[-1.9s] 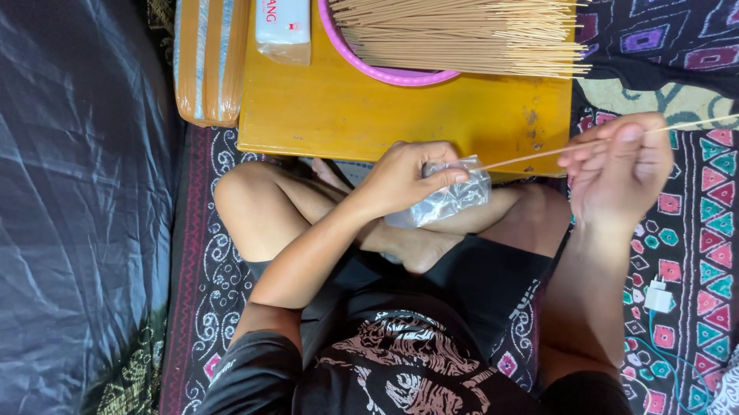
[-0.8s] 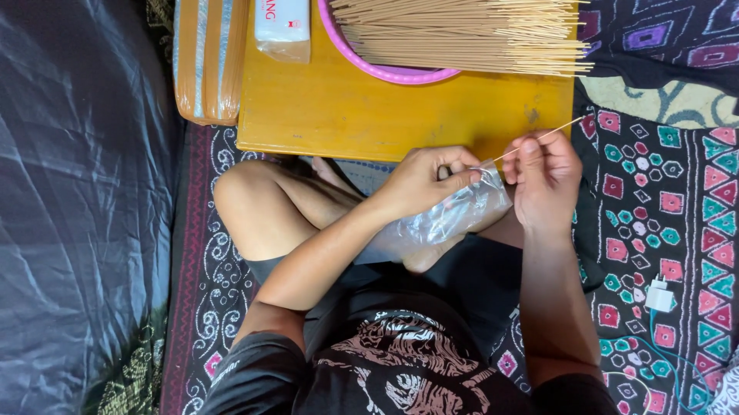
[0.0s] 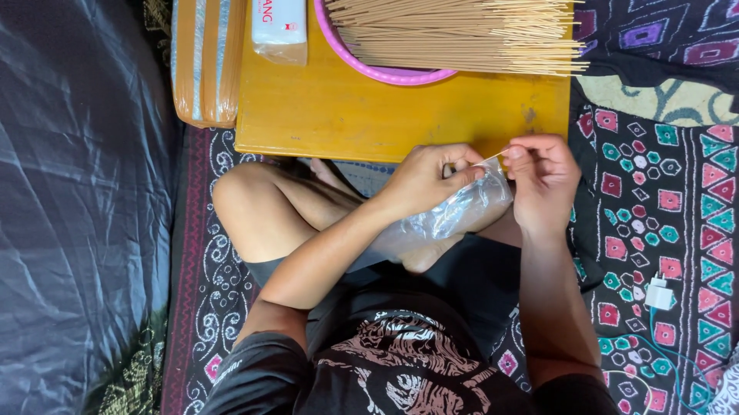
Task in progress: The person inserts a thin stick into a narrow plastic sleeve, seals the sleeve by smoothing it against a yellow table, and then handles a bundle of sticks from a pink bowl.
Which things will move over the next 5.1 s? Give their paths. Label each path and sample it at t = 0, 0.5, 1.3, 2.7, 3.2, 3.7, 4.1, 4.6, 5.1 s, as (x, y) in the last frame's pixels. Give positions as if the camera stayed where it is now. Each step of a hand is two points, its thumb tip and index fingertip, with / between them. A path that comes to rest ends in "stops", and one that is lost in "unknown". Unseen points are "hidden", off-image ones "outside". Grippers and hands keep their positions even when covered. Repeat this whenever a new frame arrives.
thin incense stick: (483, 161) (477, 157) (463, 154) (461, 155) (460, 151) (463, 152) (468, 149) (460, 139) (423, 117)
narrow clear plastic sleeve: (439, 216) (433, 219) (461, 179) (463, 178) (461, 175) (464, 174) (469, 170) (460, 165) (421, 139)
left hand: (476, 173)/(482, 167) (476, 168)/(475, 142) (365, 183)/(370, 151) (360, 191)/(361, 176) (354, 194)/(354, 180) (362, 199)/(363, 200) (366, 205)/(367, 208) (342, 184)/(344, 187) (317, 116)/(318, 128)
right hand: (514, 145)/(515, 142) (488, 154)/(492, 141) (580, 130)/(587, 123) (582, 124)/(585, 110) (580, 114)/(574, 125) (579, 108)/(569, 114) (584, 101)/(578, 111) (587, 98)/(581, 108) (535, 116)/(537, 129)

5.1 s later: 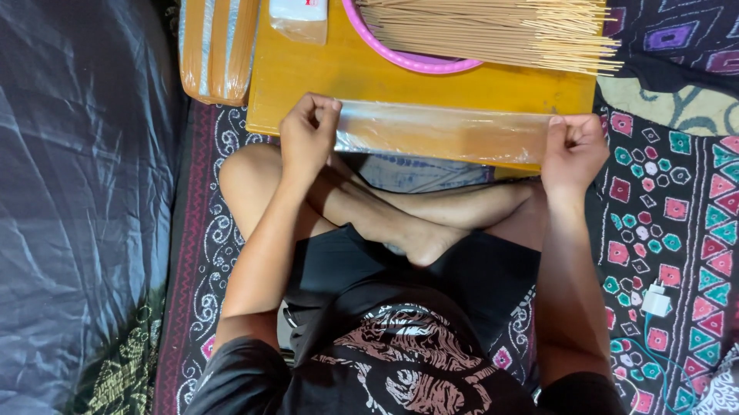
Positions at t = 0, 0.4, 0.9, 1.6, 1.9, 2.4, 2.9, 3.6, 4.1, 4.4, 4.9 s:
thin incense stick: (445, 110) (433, 102) stops
narrow clear plastic sleeve: (441, 133) (430, 124) stops
left hand: (335, 100)/(335, 114) (335, 86)/(324, 81) (406, 135)/(411, 115) (403, 140)/(411, 108) (420, 154)/(428, 116) (425, 159)/(424, 121) (424, 161)/(427, 120) (414, 161)/(418, 121) (407, 155)/(411, 127) (422, 134)/(423, 112) (414, 133)/(418, 107)
right hand: (559, 116)/(561, 130) (531, 117)/(537, 127) (460, 129)/(455, 118) (464, 134)/(464, 111) (440, 147)/(443, 113) (436, 152)/(441, 115) (506, 149)/(526, 113) (508, 171)/(518, 134) (483, 142)/(480, 123) (459, 128)/(457, 113) (465, 127)/(460, 111)

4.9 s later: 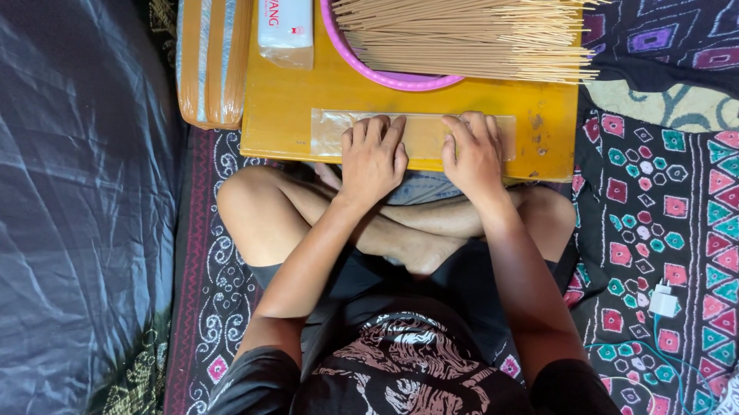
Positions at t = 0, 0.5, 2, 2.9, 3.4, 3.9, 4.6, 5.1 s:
bundle of incense sticks: hidden hidden hidden hidden hidden hidden (462, 66) (471, 45)
left hand: (401, 145)/(403, 119) (363, 141)/(362, 116) (399, 167)/(401, 130) (391, 156)/(389, 120) (393, 166)/(396, 131) (393, 165)/(393, 133) (416, 96)/(421, 73) (421, 77)/(423, 33)
right hand: (450, 136)/(444, 121) (452, 136)/(446, 122) (492, 140)/(510, 114) (495, 142)/(509, 119) (457, 170)/(463, 141) (459, 167)/(463, 146) (509, 73)/(488, 42) (518, 43)/(500, 24)

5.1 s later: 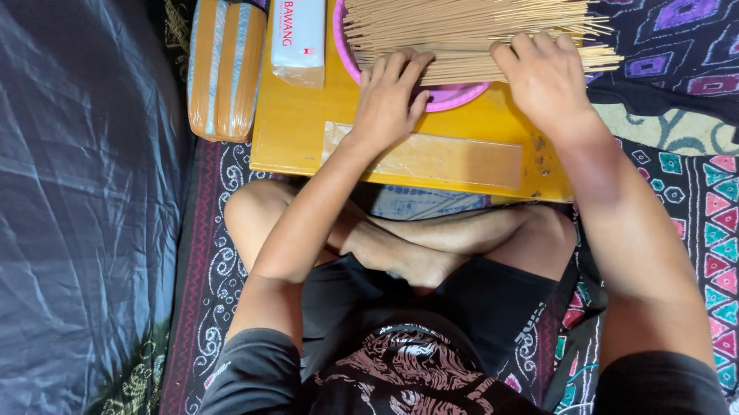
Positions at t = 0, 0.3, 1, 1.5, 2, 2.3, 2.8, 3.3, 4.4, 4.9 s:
bundle of incense sticks: (473, 67) (474, 52) (472, 34) (415, 4) outside outside outside outside outside outside
left hand: (425, 95)/(429, 55) (416, 66)/(431, 32) (435, 64)/(440, 25) (420, 9)/(414, 2) outside (411, 3)/outside (434, 54)/(431, 25) (401, 25)/outside (434, 63)/(428, 14) (383, 72)/outside
right hand: (518, 66)/(501, 48) (534, 57)/(501, 35) (508, 46)/(502, 25) unknown

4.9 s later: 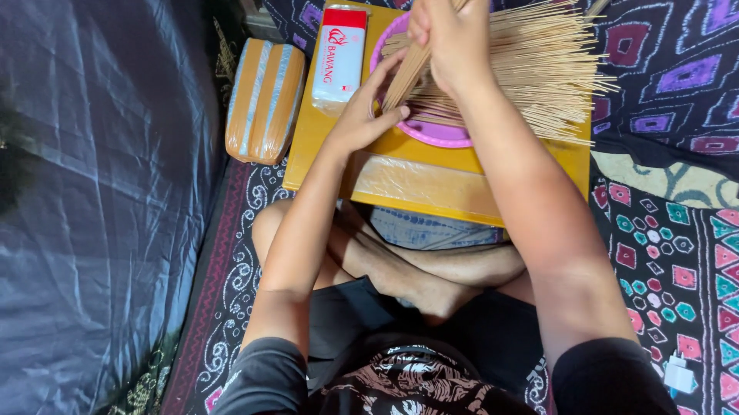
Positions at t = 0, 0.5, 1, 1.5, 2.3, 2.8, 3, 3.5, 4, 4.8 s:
bundle of incense sticks: (423, 46) (381, 47) (379, 44) (387, 44) (403, 54) (397, 57) (396, 60) (392, 51) stops
large pile of incense sticks: (508, 69) (508, 69) (508, 69) (508, 69) (508, 69) (508, 69) (508, 69) (508, 69) (489, 65) (488, 59)
left hand: (411, 110)/(408, 51) (386, 112)/(383, 102) (391, 105)/(388, 104) (399, 96)/(398, 90) (405, 105)/(402, 85) (404, 105)/(397, 87) (400, 108)/(396, 97) (397, 109)/(398, 87) (400, 107)/(397, 92) (397, 109)/(399, 96)
right hand: outside/(440, 22) (350, 59)/(363, 82) (348, 62)/(364, 68) (373, 16)/outside outside (366, 1)/(372, 24) (363, 8)/(367, 29) (424, 93)/(429, 35) (474, 134)/(468, 91) (486, 94)/(477, 89)

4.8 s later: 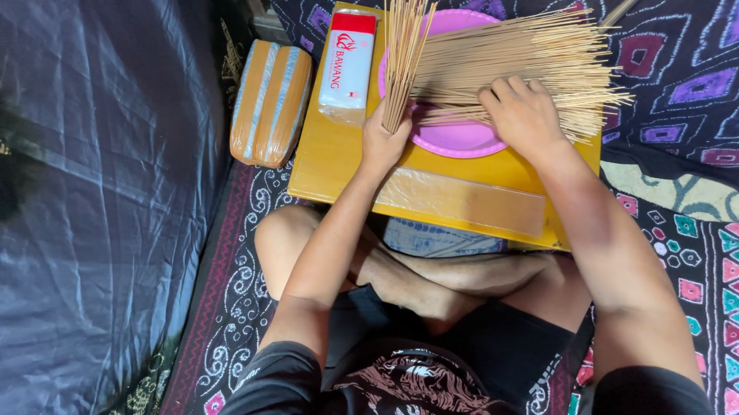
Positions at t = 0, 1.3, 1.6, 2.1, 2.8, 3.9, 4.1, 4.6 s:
bundle of incense sticks: (402, 60) (398, 66) (397, 64) (397, 64) (396, 68) (392, 69) (393, 67) (378, 57)
left hand: (408, 116)/(410, 103) (402, 122)/(406, 102) (402, 121)/(406, 101) (406, 116)/(405, 106) (402, 124)/(407, 106) (406, 117)/(403, 110) (407, 117)/(403, 112) (399, 102)/(402, 92)
right hand: (498, 102)/(489, 97) (492, 45)/(490, 15) (470, 122)/(474, 119) (482, 131)/(490, 139) (475, 118)/(477, 96) (535, 141)/(540, 143) (531, 130)/(540, 134) (515, 120)/(516, 116)

